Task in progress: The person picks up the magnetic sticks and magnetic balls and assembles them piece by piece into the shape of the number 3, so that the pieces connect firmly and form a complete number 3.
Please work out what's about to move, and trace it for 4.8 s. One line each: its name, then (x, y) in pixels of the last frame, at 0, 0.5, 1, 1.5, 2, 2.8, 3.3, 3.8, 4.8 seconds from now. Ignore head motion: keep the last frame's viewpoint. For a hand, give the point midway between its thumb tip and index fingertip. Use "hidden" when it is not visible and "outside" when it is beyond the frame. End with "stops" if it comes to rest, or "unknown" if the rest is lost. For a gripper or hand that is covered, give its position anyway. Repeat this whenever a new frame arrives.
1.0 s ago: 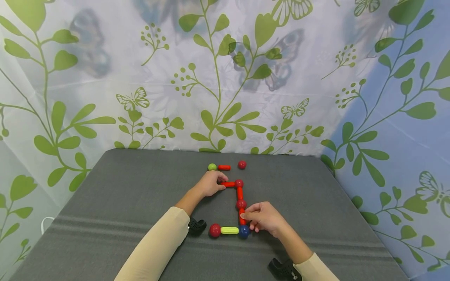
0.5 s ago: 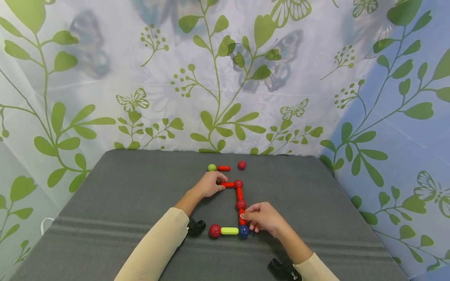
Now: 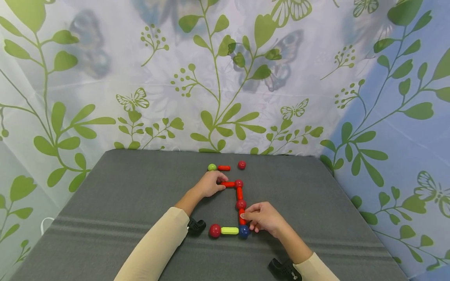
left hand: (230, 186) (230, 185) (230, 185) (230, 185) (230, 185) (230, 185) (231, 181) (246, 165) (247, 166)
right hand: (245, 217) (244, 217) (246, 208) (244, 205) stops

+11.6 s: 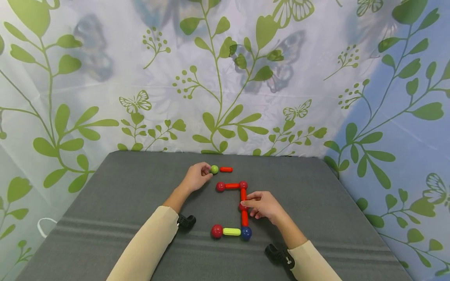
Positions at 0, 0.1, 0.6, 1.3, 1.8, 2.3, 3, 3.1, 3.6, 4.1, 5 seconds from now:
red magnetic stick: (226, 169) (226, 169) (226, 169) (227, 169) (226, 169) (227, 169) (226, 168) (224, 167) (220, 167) (222, 184) (226, 201)
left hand: (214, 173) (216, 172) (223, 168) (227, 168) (226, 170) (227, 170) (225, 168) (224, 168) (221, 169) (222, 186) (225, 203)

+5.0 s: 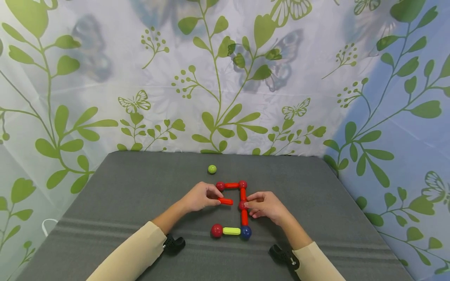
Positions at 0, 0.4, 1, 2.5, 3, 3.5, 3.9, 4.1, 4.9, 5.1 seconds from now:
lime green magnetic ball: (212, 169) (212, 169) (212, 169) (212, 169) (212, 168) (212, 168) (212, 168) (211, 169) (209, 176) (208, 179)
left hand: (224, 202) (226, 203) (230, 205) (213, 172) (214, 169) (215, 167) (217, 169) (216, 169) (213, 177) (212, 180)

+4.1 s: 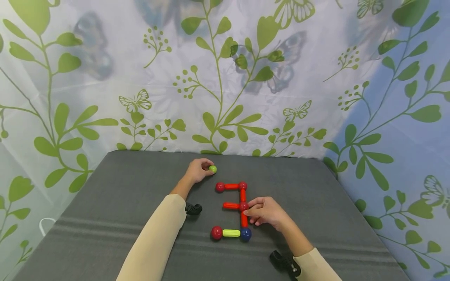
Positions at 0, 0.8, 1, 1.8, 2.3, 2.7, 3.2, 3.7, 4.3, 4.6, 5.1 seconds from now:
lime green magnetic ball: (212, 169) (210, 177) (209, 180) (213, 200) (216, 205) stops
left hand: (216, 169) (213, 177) (212, 181) (217, 202) (220, 206) (221, 207) (222, 200) (222, 195) (221, 197) stops

